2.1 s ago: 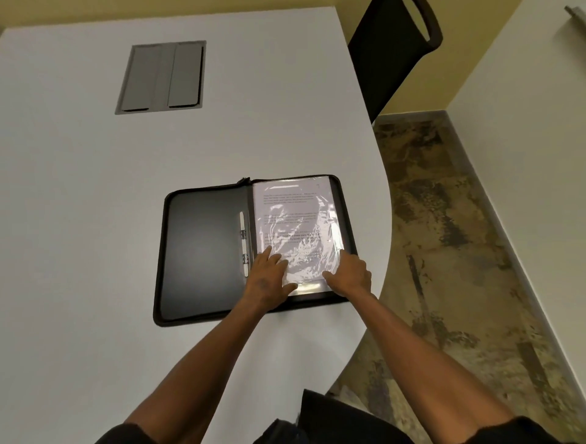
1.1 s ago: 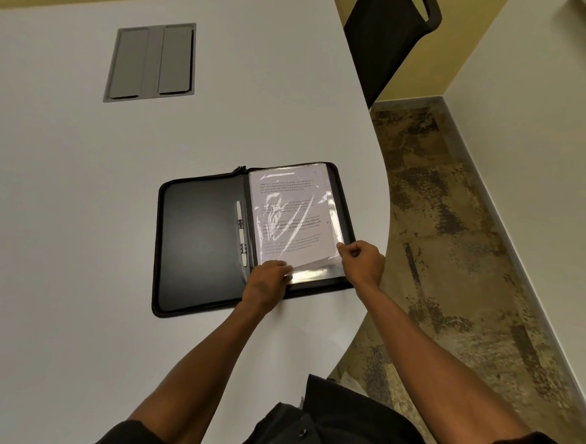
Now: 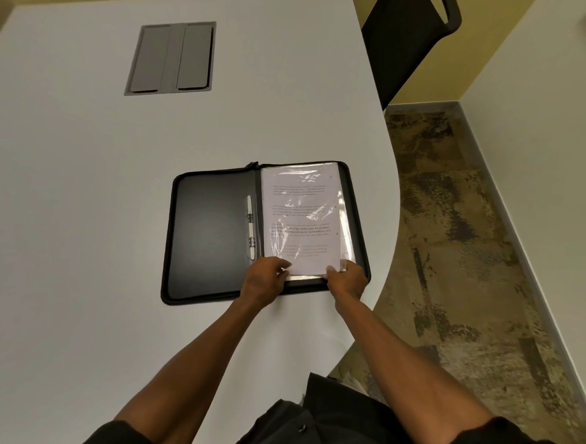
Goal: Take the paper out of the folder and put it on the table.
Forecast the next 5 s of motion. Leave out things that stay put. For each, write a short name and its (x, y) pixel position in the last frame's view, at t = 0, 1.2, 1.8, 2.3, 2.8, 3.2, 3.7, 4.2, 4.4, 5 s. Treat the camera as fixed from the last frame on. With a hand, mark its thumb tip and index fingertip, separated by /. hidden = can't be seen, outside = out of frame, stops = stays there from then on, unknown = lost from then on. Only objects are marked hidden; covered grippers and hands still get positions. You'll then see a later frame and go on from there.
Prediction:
printed paper sheet: (301, 222) (305, 310) (201, 366) (111, 315) (115, 307) stops
clear plastic sleeve: (305, 221) (306, 220) (306, 220) (306, 220) (306, 220) (306, 220) (306, 222) (247, 216) (223, 224) (215, 232)
left hand: (285, 271)/(286, 263) (261, 308)/(245, 290) (128, 371)/(135, 349) (51, 339)/(54, 324) (70, 329)/(60, 319) (125, 329)/(110, 308) (243, 291)/(236, 270) (228, 240)/(222, 228) (185, 256)/(188, 245) (269, 276)/(264, 258)
right hand: (330, 271)/(331, 270) (316, 377)/(321, 346) (231, 379)/(229, 362) (130, 323)/(129, 319) (125, 322)/(140, 307) (269, 278)/(296, 268) (305, 265)/(325, 253) (250, 295)/(249, 269) (316, 271)/(326, 254) (344, 250)/(349, 253)

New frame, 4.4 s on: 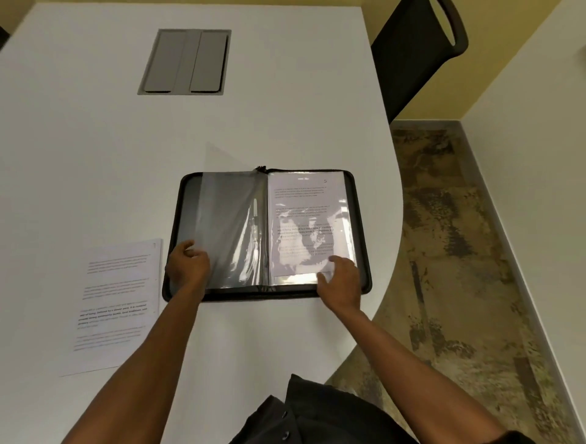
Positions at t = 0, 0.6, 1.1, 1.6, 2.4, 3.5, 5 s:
printed paper sheet: (309, 222) (309, 222) (309, 222) (306, 221) (310, 254) (304, 330) (127, 304)
left hand: (190, 253)/(194, 243) (272, 278)/(268, 260) (307, 271)/(310, 266) (306, 268)/(302, 263) (301, 274)/(303, 267) (259, 340)/(254, 322) (57, 329)/(56, 314)
right hand: (319, 275)/(329, 260) (348, 256)/(353, 260) (347, 241)/(350, 254) (322, 263)/(346, 248) (335, 298)/(340, 287) (312, 406)/(327, 377) (140, 311)/(139, 305)

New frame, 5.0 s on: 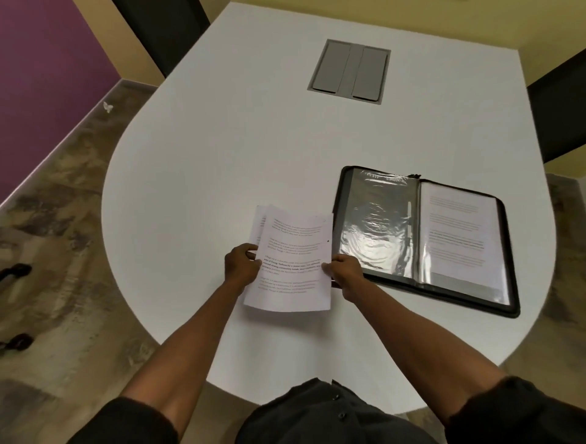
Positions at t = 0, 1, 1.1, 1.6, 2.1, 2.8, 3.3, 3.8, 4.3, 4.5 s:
printed paper sheet: (293, 261) (283, 257) stops
clear plastic sleeve: (462, 241) (462, 241) (462, 241) (462, 241) (464, 240) (404, 211) (381, 220) stops
left hand: (259, 262)/(256, 250) (253, 272)/(246, 250) (254, 271)/(246, 251) (304, 272)/(299, 249) (411, 272)/(405, 248) (406, 225)/(400, 205) (376, 241)/(362, 216) (472, 293)/(467, 271) (472, 277)/(470, 279) (478, 279)/(472, 278)
right hand: (323, 268)/(322, 263) (309, 266)/(313, 267) (314, 267)/(318, 269) (427, 281)/(456, 277) (453, 273)/(472, 270) (440, 284)/(436, 270) (489, 290)/(506, 284) (518, 280)/(517, 288) (512, 276)/(523, 283) (487, 284)/(504, 281)

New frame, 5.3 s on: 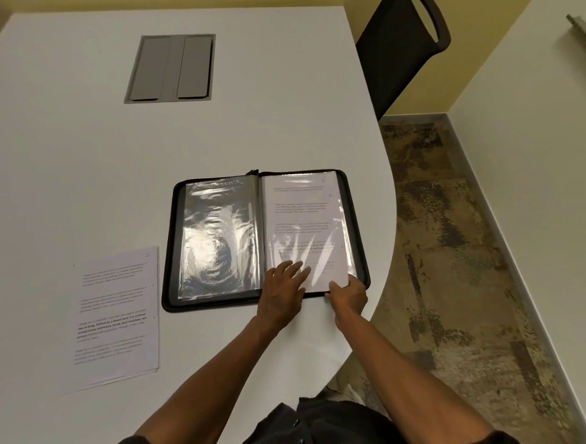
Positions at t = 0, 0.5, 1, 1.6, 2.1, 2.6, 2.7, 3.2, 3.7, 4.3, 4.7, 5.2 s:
printed paper sheet: (309, 240) (308, 278) (307, 300) (302, 361) (200, 361) (113, 324) (108, 318) (114, 311) (121, 310) (117, 313) (115, 317) (113, 317)
left hand: (302, 295)/(304, 273) (291, 350)/(304, 329) (302, 382)/(305, 356) (257, 363)/(253, 330) (142, 387)/(136, 363) (50, 354)/(56, 339) (50, 347)/(55, 333) (68, 339)/(73, 320) (88, 339)/(76, 322) (86, 339)/(61, 319) (87, 340)/(65, 319) (81, 336)/(61, 314)
right hand: (333, 287)/(337, 278) (331, 330)/(335, 324) (331, 347)/(336, 336) (322, 415)/(325, 403) (234, 391)/(236, 373) (141, 334)/(141, 332) (137, 330)/(135, 328) (129, 331)/(139, 323) (135, 341)/(157, 316) (127, 349)/(147, 314) (134, 367)/(141, 328) (125, 360)/(130, 319)

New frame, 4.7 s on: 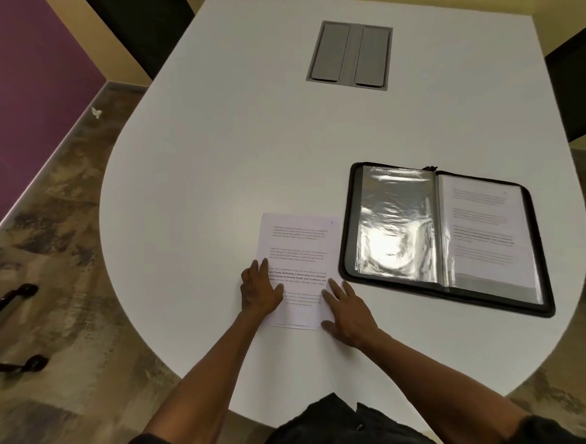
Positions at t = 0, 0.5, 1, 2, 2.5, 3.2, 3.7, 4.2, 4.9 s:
clear plastic sleeve: (489, 236) (489, 236) (489, 236) (492, 240) (436, 222) (399, 223) stops
left hand: (281, 283)/(262, 259) (276, 278)/(259, 254) (273, 279)/(259, 257) (459, 282)/(440, 259) (439, 244)/(430, 232) (396, 251)/(374, 229) (503, 292)/(494, 270) (496, 281)/(499, 282) (508, 279)/(503, 276)
right hand: (322, 319)/(325, 287) (311, 310)/(315, 276) (328, 294)/(339, 267) (482, 283)/(500, 271) (447, 324)/(431, 301) (527, 288)/(542, 279) (556, 274)/(554, 284) (574, 268)/(569, 284) (529, 268)/(526, 278)

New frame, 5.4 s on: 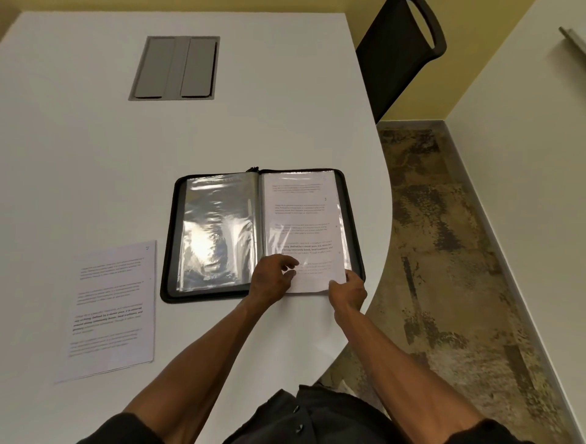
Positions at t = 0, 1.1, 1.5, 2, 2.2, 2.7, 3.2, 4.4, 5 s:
printed paper sheet: (305, 241) (305, 327) (285, 346) (162, 324) (121, 319) (101, 312) (98, 308) (105, 309) (105, 309)
left hand: (294, 271)/(295, 263) (265, 365)/(262, 342) (223, 375)/(232, 347) (87, 360)/(93, 342) (46, 359)/(53, 340) (42, 347)/(50, 331) (54, 337)/(56, 328) (219, 301)/(215, 280) (252, 279)/(247, 260)
right hand: (335, 285)/(340, 273) (344, 340)/(337, 342) (302, 349)/(309, 330) (189, 322)/(190, 312) (148, 318)/(153, 315) (130, 305)/(129, 306) (127, 305)/(144, 292) (285, 276)/(311, 253) (293, 274)/(309, 251)

